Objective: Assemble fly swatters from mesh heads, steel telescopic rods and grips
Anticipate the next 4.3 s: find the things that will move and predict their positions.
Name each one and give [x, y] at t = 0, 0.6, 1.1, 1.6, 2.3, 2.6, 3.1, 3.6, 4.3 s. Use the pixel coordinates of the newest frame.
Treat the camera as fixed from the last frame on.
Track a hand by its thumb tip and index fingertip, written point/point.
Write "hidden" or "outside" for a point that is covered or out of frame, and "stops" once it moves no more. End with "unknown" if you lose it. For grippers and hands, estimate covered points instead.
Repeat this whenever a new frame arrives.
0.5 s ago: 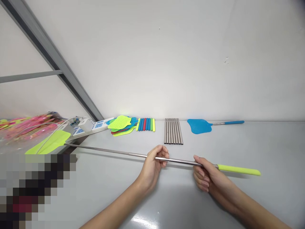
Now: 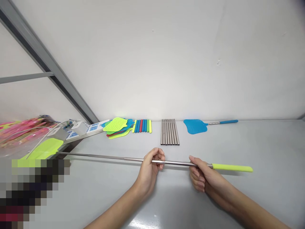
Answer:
lime green telescopic fly swatter: [138, 160] [137, 161] [135, 162] [130, 157] [132, 155] [132, 155] [130, 155] [129, 154] [141, 153]
left hand: [159, 149]/[163, 155] [169, 152]/[172, 159] [157, 149]/[152, 169] [150, 146]/[145, 163] [147, 145]/[142, 160] [146, 145]/[141, 159] [145, 144]/[139, 157] [147, 145]/[143, 154] [142, 144]/[140, 149]
right hand: [190, 157]/[200, 176] [190, 156]/[198, 177] [187, 162]/[198, 178] [190, 160]/[202, 174] [192, 158]/[204, 172] [192, 159]/[205, 172] [193, 157]/[207, 170] [194, 156]/[207, 170] [205, 149]/[216, 165]

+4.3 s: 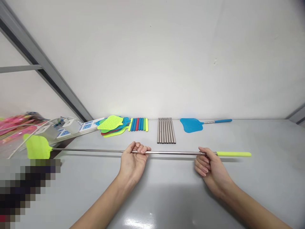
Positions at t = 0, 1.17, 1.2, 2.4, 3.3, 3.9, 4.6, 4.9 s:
lime green telescopic fly swatter: [136, 152] [154, 156] [155, 156] [183, 155] [202, 159] [197, 163] [202, 159] [203, 159]
left hand: [137, 143]/[135, 148] [148, 144]/[148, 151] [148, 143]/[148, 151] [154, 144]/[162, 145] [152, 144]/[161, 147] [161, 157]/[173, 160] [163, 153]/[175, 161] [163, 156]/[169, 168]
right hand: [200, 147]/[210, 162] [195, 151]/[204, 165] [196, 151]/[204, 165] [191, 151]/[190, 161] [194, 151]/[194, 161] [185, 160]/[181, 163] [192, 155]/[185, 159] [193, 155]/[187, 160]

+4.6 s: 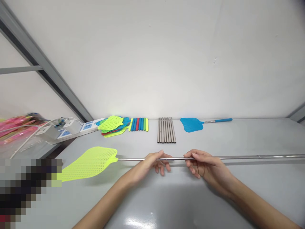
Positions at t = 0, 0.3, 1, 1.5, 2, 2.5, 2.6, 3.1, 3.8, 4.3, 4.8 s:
lime green telescopic fly swatter: [203, 158] [204, 158] [204, 157] [204, 158] [202, 161] [205, 155] [205, 155] [208, 153] [207, 156] [205, 158] [203, 161]
left hand: [164, 152]/[176, 160] [164, 155]/[170, 167] [169, 169]/[172, 166] [158, 145]/[162, 152] [167, 162]/[170, 166] [173, 178]/[181, 164] [163, 161]/[168, 150] [165, 158]/[164, 161] [167, 161]/[164, 166] [167, 162]/[163, 167] [167, 164]/[163, 170]
right hand: [193, 154]/[186, 158] [194, 154]/[188, 159] [196, 155]/[191, 158] [195, 155]/[190, 158] [193, 159]/[189, 160] [197, 152]/[194, 154] [198, 152]/[195, 154] [199, 150]/[195, 155] [197, 153]/[191, 157] [195, 155]/[191, 161] [194, 158]/[192, 164]

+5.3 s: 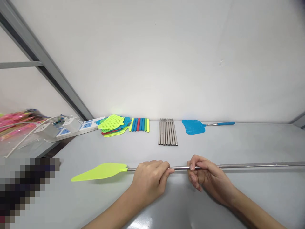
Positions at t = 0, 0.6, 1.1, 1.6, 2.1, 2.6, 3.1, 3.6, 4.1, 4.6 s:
lime green telescopic fly swatter: [209, 167] [206, 169] [206, 171] [206, 172] [207, 170] [208, 173] [209, 174] [208, 169] [210, 163] [215, 159]
left hand: [170, 169]/[166, 174] [171, 172]/[171, 173] [173, 173]/[171, 174] [170, 176]/[178, 174] [175, 175]/[179, 172] [175, 175]/[183, 175] [169, 172]/[184, 165] [155, 151]/[160, 138] [159, 157]/[158, 149] [156, 163]/[155, 149]
right hand: [196, 163]/[195, 170] [194, 165]/[193, 173] [192, 166]/[191, 174] [192, 166]/[188, 176] [192, 165]/[184, 169] [184, 164]/[183, 175] [185, 164]/[181, 179] [188, 160]/[184, 175] [190, 154]/[188, 167] [192, 154]/[192, 166]

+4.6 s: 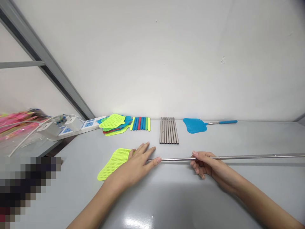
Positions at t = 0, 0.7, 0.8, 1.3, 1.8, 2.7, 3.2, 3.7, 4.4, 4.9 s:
lime green telescopic fly swatter: [217, 158] [220, 151] [220, 154] [223, 162] [222, 159] [223, 149] [222, 152] [223, 153] [222, 153] [220, 155]
left hand: [157, 161]/[156, 148] [148, 149]/[153, 143] [151, 149]/[156, 143] [158, 153]/[161, 147] [157, 155]/[163, 151] [161, 161]/[166, 164] [159, 158]/[162, 164] [161, 160]/[162, 163] [166, 158]/[165, 165] [166, 160]/[165, 165]
right hand: [194, 152]/[193, 165] [200, 147]/[198, 157] [197, 154]/[192, 167] [196, 163]/[181, 157] [195, 161]/[183, 149] [201, 148]/[195, 153] [199, 151]/[195, 158] [199, 150]/[195, 156] [201, 148]/[189, 150] [194, 152]/[185, 155]

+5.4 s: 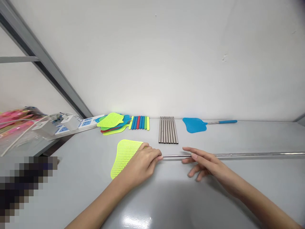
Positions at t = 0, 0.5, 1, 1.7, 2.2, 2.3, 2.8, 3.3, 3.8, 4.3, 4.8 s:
lime green telescopic fly swatter: [219, 155] [216, 154] [215, 156] [214, 162] [215, 164] [215, 165] [216, 166] [219, 159] [220, 152] [222, 161] [221, 167]
left hand: [161, 156]/[161, 164] [159, 156]/[158, 163] [156, 156]/[153, 167] [159, 161]/[158, 170] [163, 163]/[160, 172] [163, 163]/[160, 173] [164, 162]/[160, 172] [160, 156]/[158, 163] [158, 152]/[155, 161] [165, 161]/[159, 169] [168, 166]/[161, 173]
right hand: [193, 154]/[184, 148] [213, 134]/[201, 137] [188, 157]/[191, 167] [182, 162]/[187, 171] [181, 164]/[186, 173] [181, 165]/[186, 174] [179, 166]/[183, 174] [198, 166]/[203, 169] [210, 151]/[216, 162] [202, 161]/[212, 170] [198, 165]/[207, 174]

